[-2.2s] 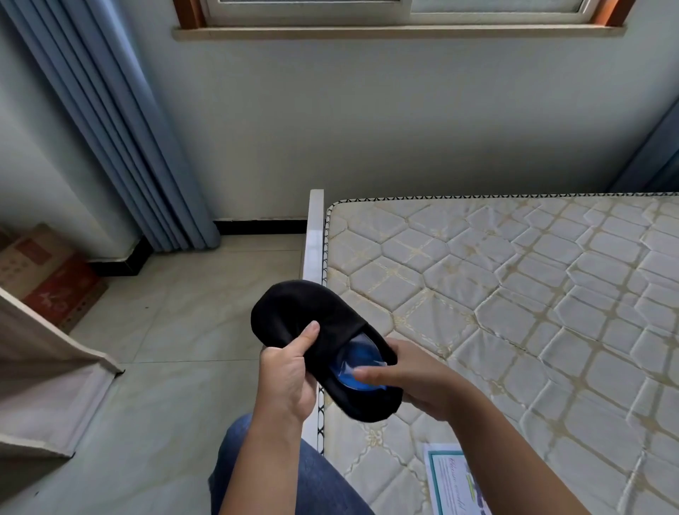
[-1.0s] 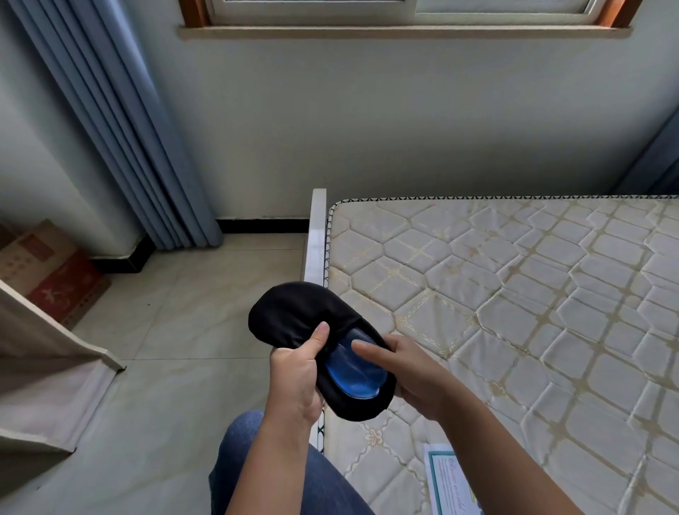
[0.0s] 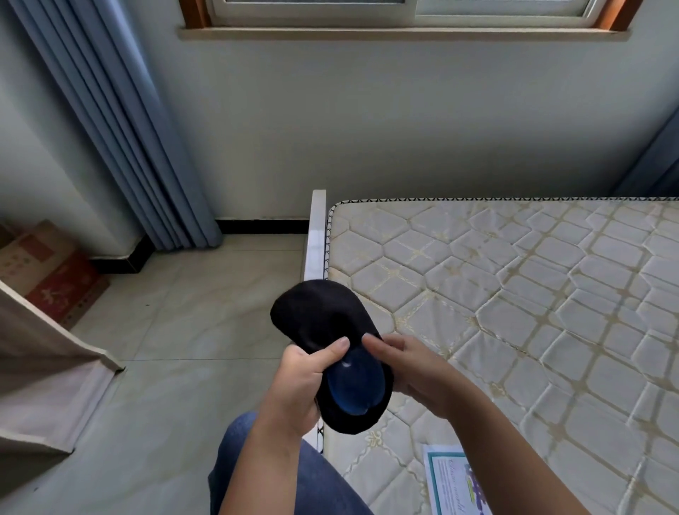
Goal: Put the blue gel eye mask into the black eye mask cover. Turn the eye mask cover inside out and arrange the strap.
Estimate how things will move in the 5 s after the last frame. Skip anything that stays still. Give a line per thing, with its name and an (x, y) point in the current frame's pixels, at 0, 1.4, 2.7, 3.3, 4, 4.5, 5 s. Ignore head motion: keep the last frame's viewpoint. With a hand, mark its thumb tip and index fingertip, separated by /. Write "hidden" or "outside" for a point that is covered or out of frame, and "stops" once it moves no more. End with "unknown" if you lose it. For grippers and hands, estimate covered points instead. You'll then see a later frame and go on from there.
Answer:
light blue and black eye mask cover with strap: (338, 345) (377, 357) (341, 355) (329, 345) (339, 341) (314, 327) (327, 326)
blue gel eye mask insert: (355, 379) (379, 402) hidden hidden hidden hidden hidden
left hand: (352, 341)/(362, 338) (374, 376)/(388, 368) (332, 338)/(353, 326) (335, 339)/(345, 325) (339, 348)/(341, 322) (315, 329)/(310, 310) (326, 333)/(328, 313)
right hand: (360, 341)/(346, 353) (387, 291)/(381, 264) (364, 352)/(345, 319) (366, 355)/(343, 327) (413, 297)/(410, 287) (373, 329)/(365, 332) (347, 349)/(340, 347)

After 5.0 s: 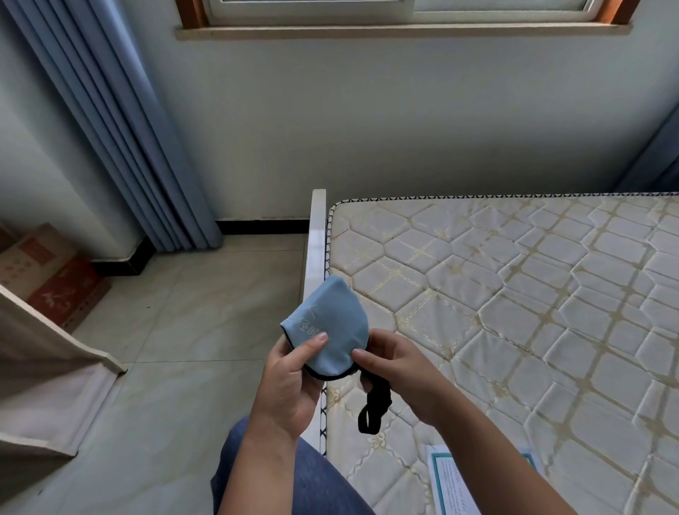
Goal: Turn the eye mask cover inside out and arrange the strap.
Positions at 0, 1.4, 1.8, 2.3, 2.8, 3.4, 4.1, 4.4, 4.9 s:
light blue and black eye mask cover with strap: (328, 328) (352, 354) (347, 364) (331, 364) (308, 371) (300, 371) (293, 372) (304, 377) (322, 376)
left hand: (328, 336)/(329, 316) (373, 386)/(368, 359) (353, 348)/(355, 339) (342, 359)/(341, 346) (315, 361)/(322, 352) (308, 361)/(315, 353) (300, 357)/(307, 353) (312, 365)/(319, 359) (331, 368)/(336, 359)
right hand: (349, 352)/(341, 350) (375, 334)/(370, 337) (369, 346)/(362, 344) (366, 347)/(360, 351) (402, 346)/(397, 344) (448, 317)/(434, 313) (435, 337)/(433, 339) (448, 327)/(450, 320) (380, 345)/(370, 334)

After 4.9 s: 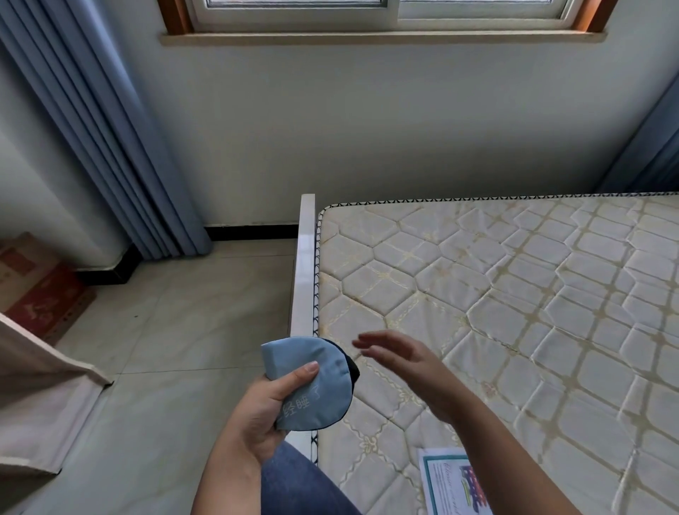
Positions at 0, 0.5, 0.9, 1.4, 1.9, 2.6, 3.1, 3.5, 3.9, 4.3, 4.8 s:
light blue and black eye mask cover with strap: (310, 382) (296, 387) (292, 391) (288, 387) (285, 385) (286, 389) (296, 385) (281, 386) (292, 386) (293, 379) (329, 387)
left hand: (319, 375)/(324, 365) (305, 380)/(311, 368) (300, 383)/(309, 374) (296, 376)/(304, 369) (292, 373)/(300, 368) (294, 378)/(305, 370) (300, 374)/(317, 370) (283, 372)/(306, 369) (297, 375)/(311, 369) (297, 367)/(309, 360) (336, 380)/(345, 369)
right hand: (367, 350)/(358, 338) (363, 367)/(365, 371) (389, 359)/(392, 366) (419, 331)/(414, 324) (427, 334)/(427, 352) (424, 330)/(427, 336) (418, 300)/(430, 313) (418, 325)/(424, 329) (436, 306)/(441, 304) (421, 326)/(410, 314) (346, 351)/(339, 355)

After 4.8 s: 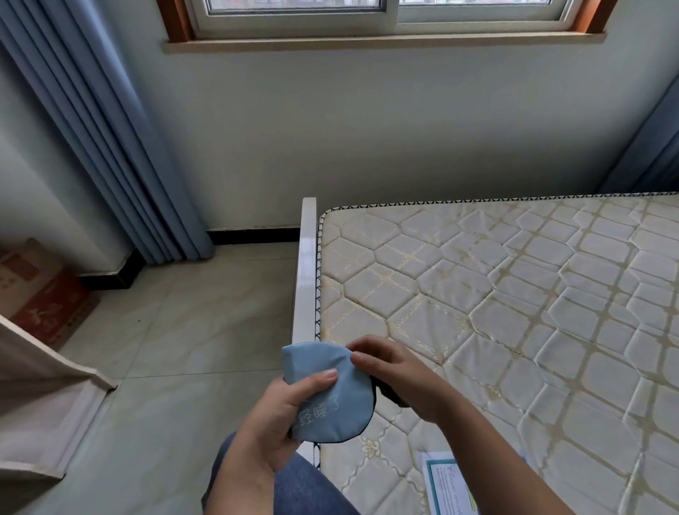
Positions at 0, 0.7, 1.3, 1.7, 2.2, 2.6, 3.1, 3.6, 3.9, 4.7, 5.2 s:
light blue and black eye mask cover with strap: (330, 391) (338, 387) (351, 378) (365, 387) (360, 378) (354, 376) (348, 366) (351, 367) (349, 367) (345, 368) (314, 356)
left hand: (337, 384)/(346, 373) (341, 374)/(342, 370) (346, 344)/(379, 349) (356, 353)/(378, 349) (346, 355)/(364, 349) (339, 356)/(358, 350) (323, 348)/(347, 336) (338, 354)/(367, 356) (327, 342)/(373, 349) (316, 338)/(367, 342) (275, 323)/(333, 332)
right hand: (347, 355)/(340, 359) (372, 373)/(376, 382) (358, 358)/(355, 363) (355, 368)/(340, 365) (365, 354)/(367, 354) (375, 358)/(383, 358) (381, 352)/(381, 353) (363, 352)/(360, 357) (358, 356)/(356, 359) (347, 355)/(358, 362) (315, 345)/(304, 352)

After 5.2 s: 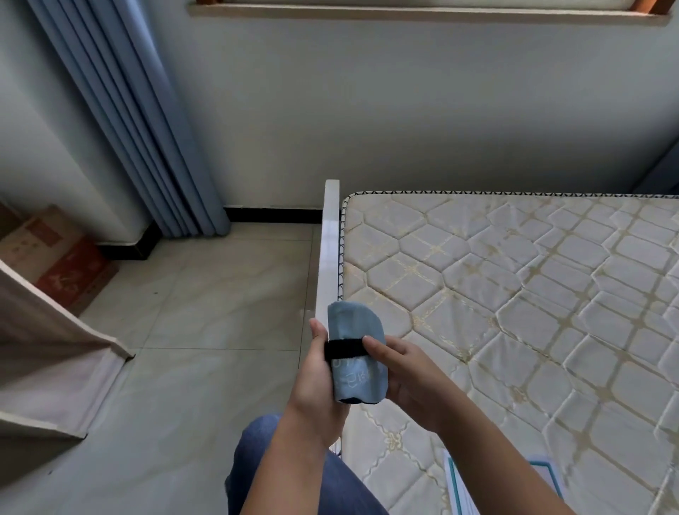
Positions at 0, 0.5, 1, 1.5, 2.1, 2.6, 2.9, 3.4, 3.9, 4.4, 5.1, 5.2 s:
light blue and black eye mask cover with strap: (356, 353) (322, 290) (301, 222) (424, 30) outside outside hidden hidden hidden hidden hidden hidden
left hand: (315, 315)/(378, 330) (303, 280)/(318, 281) (282, 218)/(296, 215) (399, 25)/(414, 33) outside outside unknown
right hand: (361, 342)/(343, 347) (322, 276)/(325, 276) (307, 204)/(306, 215) outside/(423, 35) outside unknown

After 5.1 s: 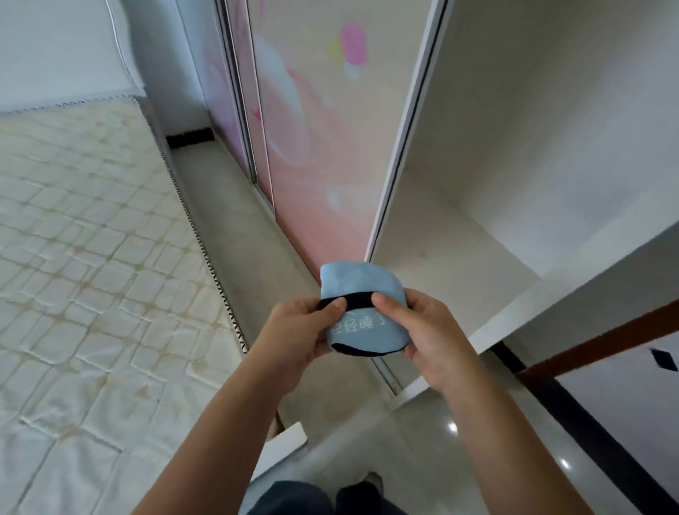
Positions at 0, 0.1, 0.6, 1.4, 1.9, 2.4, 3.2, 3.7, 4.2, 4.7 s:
light blue and black eye mask cover with strap: (364, 309) (377, 290) (330, 200) (167, 80) (119, 16) (53, 3) (12, 1) outside outside outside
left hand: (345, 301)/(356, 304) (356, 285)/(365, 289) (314, 201)/(324, 204) (154, 79)/(161, 79) (105, 16)/(114, 20) (41, 3)/(48, 6) (2, 2)/(8, 4) outside outside outside
right hand: (371, 292)/(366, 289) (383, 275)/(377, 273) (333, 188)/(332, 188) (165, 68)/(163, 73) (115, 6)/(115, 5) outside outside outside outside outside

